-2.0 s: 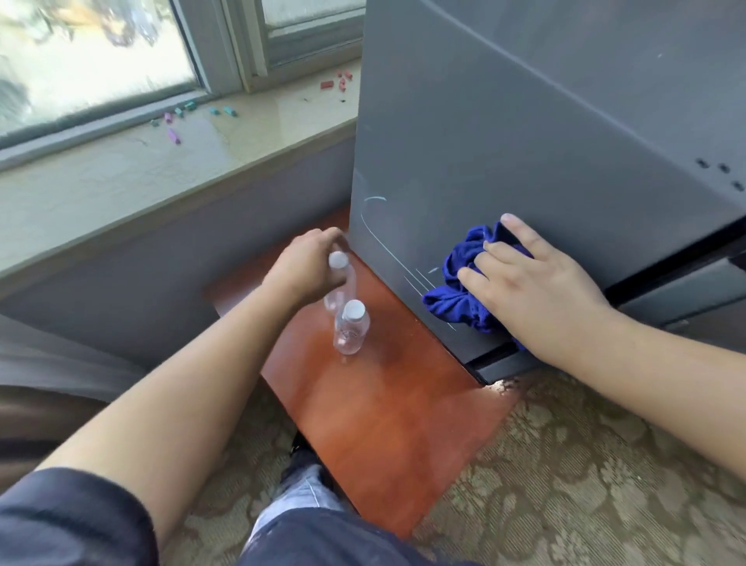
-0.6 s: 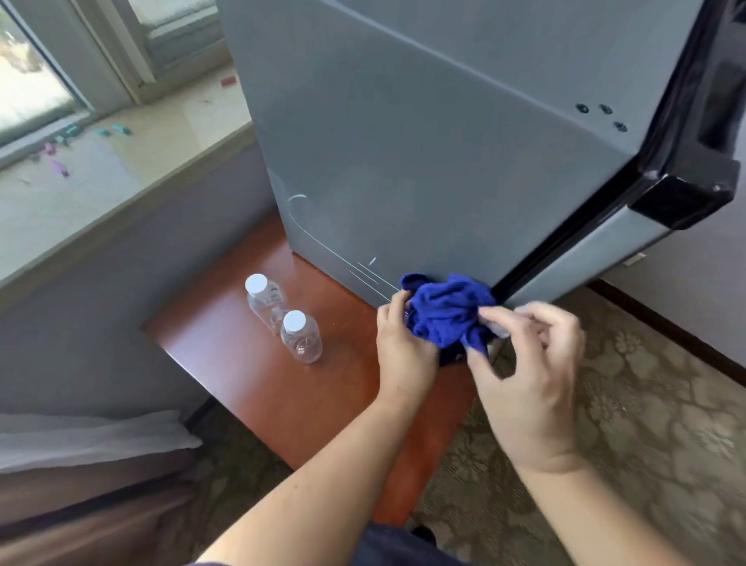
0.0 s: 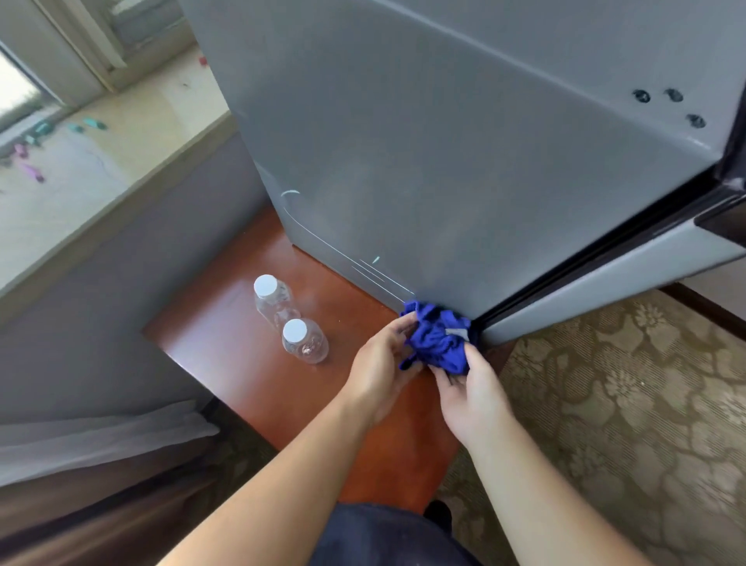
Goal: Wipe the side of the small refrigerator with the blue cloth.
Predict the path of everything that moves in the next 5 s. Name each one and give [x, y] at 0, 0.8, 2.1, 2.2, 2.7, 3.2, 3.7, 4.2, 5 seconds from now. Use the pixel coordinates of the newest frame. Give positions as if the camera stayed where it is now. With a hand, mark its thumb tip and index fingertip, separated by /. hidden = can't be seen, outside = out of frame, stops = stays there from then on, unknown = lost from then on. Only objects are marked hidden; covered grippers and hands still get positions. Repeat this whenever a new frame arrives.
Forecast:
blue cloth: [438, 336] [294, 199] [429, 318] [398, 297] [270, 206] [312, 245] [426, 340] [337, 276] [343, 289]
left hand: [416, 342]/[430, 317] [270, 190]/[285, 170] [403, 305]/[401, 314] [380, 286]/[376, 296] [251, 203]/[268, 202] [327, 248]/[328, 246] [445, 343]/[446, 339] [347, 269]/[338, 281] [363, 292]/[363, 295]
right hand: [454, 338]/[440, 334] [305, 211]/[291, 200] [433, 320]/[421, 310] [407, 304]/[399, 293] [278, 219]/[270, 203] [344, 262]/[327, 254] [461, 348]/[447, 339] [349, 295]/[348, 280] [374, 304]/[371, 286]

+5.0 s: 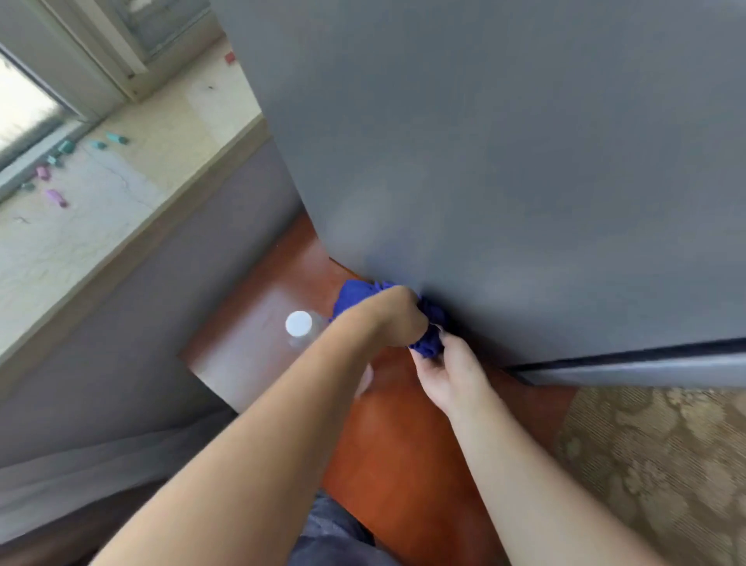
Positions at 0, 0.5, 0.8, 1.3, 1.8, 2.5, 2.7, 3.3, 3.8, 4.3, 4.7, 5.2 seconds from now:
blue cloth: [390, 313] [535, 402] [532, 395] [712, 426] outside [511, 381] [512, 382] outside hidden hidden outside outside
left hand: [416, 319]/[414, 321] [513, 403]/[492, 378] [533, 387]/[519, 381] [742, 425]/[615, 358] unknown
right hand: [424, 328]/[421, 309] [562, 419]/[550, 400] [552, 408]/[536, 394] outside outside [527, 392]/[524, 381] [536, 393]/[527, 381] outside unknown

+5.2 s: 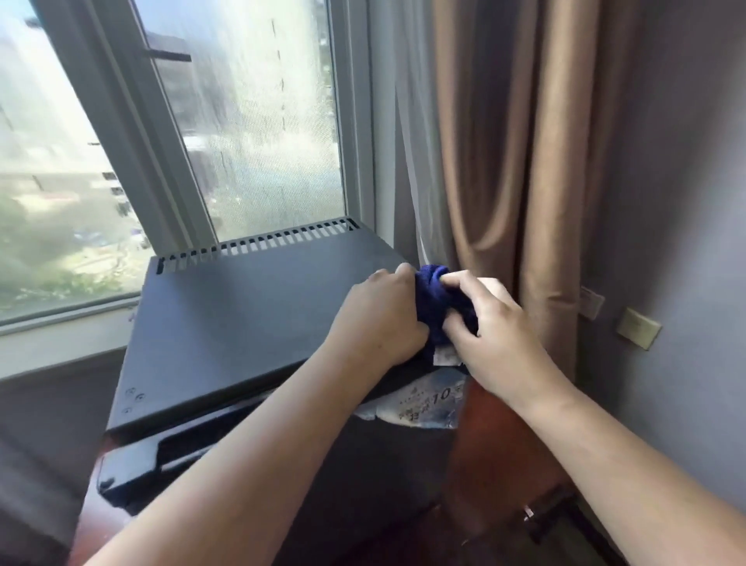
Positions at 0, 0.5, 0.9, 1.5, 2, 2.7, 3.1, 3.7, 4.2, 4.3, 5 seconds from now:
blue cloth: [441, 307] [486, 308] [464, 296] [459, 304] [482, 338] [461, 451] [456, 479] [484, 331] [446, 399] [440, 418] [420, 376]
left hand: [415, 319]/[405, 298] [473, 322]/[470, 286] [448, 316]/[431, 273] [464, 305]/[447, 275] [511, 361]/[496, 324] [491, 475]/[470, 447] [472, 487]/[463, 494] [518, 363]/[491, 370] [461, 421]/[459, 408] [454, 431]/[459, 423] [429, 390]/[434, 382]
right hand: [449, 316]/[436, 286] [499, 302]/[480, 288] [467, 291]/[469, 256] [460, 301]/[444, 287] [479, 348]/[461, 329] [457, 458]/[439, 442] [455, 481]/[441, 465] [484, 333]/[465, 311] [455, 413]/[438, 387] [452, 429]/[432, 403] [426, 379]/[415, 369]

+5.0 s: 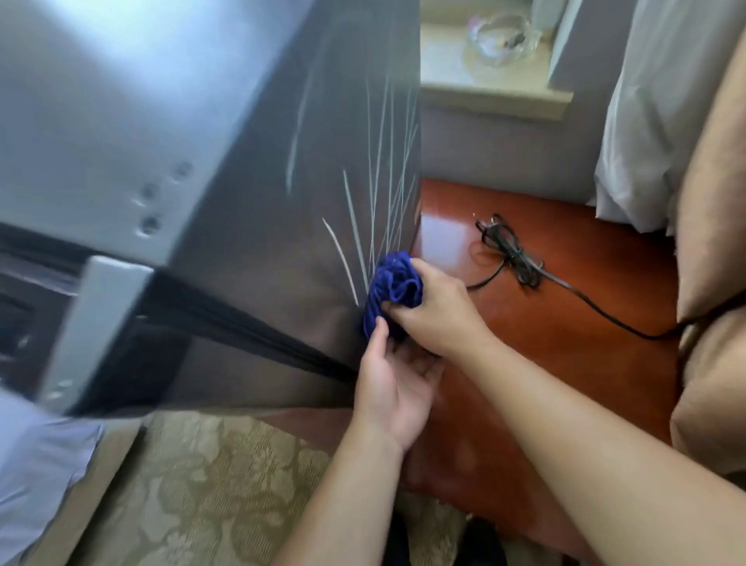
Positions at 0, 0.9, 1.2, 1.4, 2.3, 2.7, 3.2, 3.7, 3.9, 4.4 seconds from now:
blue cloth: [392, 293] [379, 301] [393, 248] [420, 143] [435, 0] [440, 21] [399, 333] [377, 369] [383, 385] [379, 392]
left hand: [386, 318]/[417, 312] [417, 350]/[392, 315] [440, 349]/[352, 239] [375, 209]/outside outside [429, 24]/outside [389, 327]/[372, 293] [395, 479]/[392, 465] [358, 460]/[366, 464] [367, 399]/[393, 404]
right hand: [388, 303]/[393, 278] [368, 289]/[373, 269] [390, 205]/[368, 208] [415, 112]/[380, 113] outside outside/[419, 8] [368, 311]/[365, 282] [392, 363]/[395, 325] [399, 378]/[397, 351] [393, 399]/[388, 362]

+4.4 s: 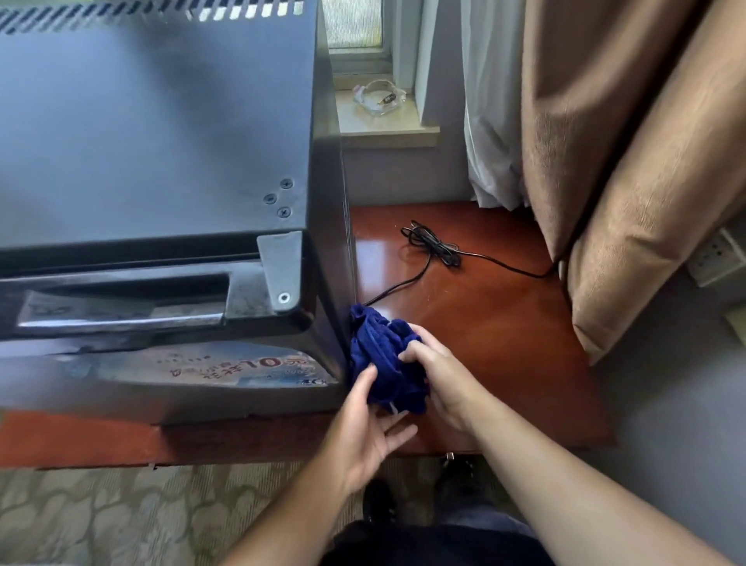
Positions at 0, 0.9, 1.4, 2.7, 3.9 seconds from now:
blue cloth: [386, 359] [367, 280] [355, 157] [359, 172] [374, 343]
left hand: [379, 368]/[397, 369] [370, 291]/[374, 288] [357, 191]/[365, 181] [361, 211]/[375, 200] [374, 347]/[383, 351]
right hand: [400, 358]/[386, 332] [370, 275]/[367, 256] [363, 166]/[359, 134] [360, 176]/[361, 152] [378, 347]/[372, 328]

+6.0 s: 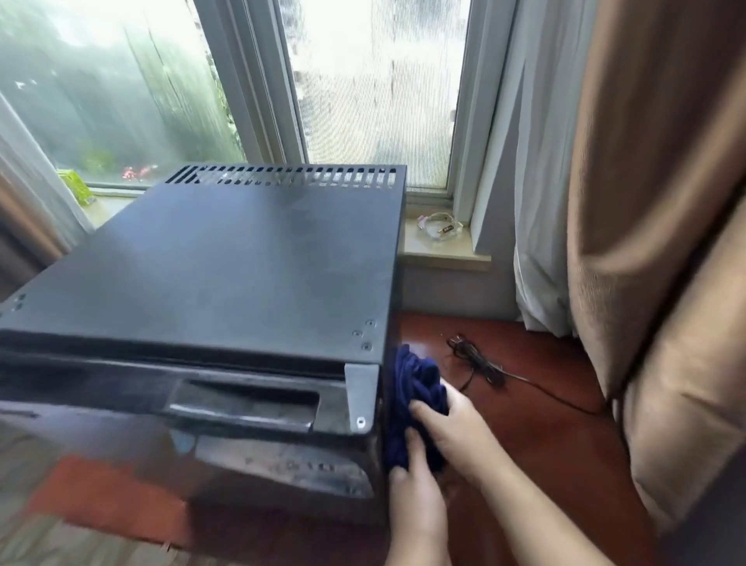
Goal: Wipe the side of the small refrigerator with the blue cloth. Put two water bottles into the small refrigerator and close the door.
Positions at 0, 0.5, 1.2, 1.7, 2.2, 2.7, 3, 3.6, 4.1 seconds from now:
blue cloth: [416, 403] [405, 459] [394, 508] [399, 468] [403, 380] [450, 464] [444, 484] [444, 484] hidden
right hand: [415, 413]/[406, 397] [409, 467]/[405, 442] [403, 530]/[396, 497] [412, 466]/[403, 440] [417, 380]/[411, 365] [480, 488]/[475, 444] outside/[402, 540] outside [24, 442]/[25, 416]

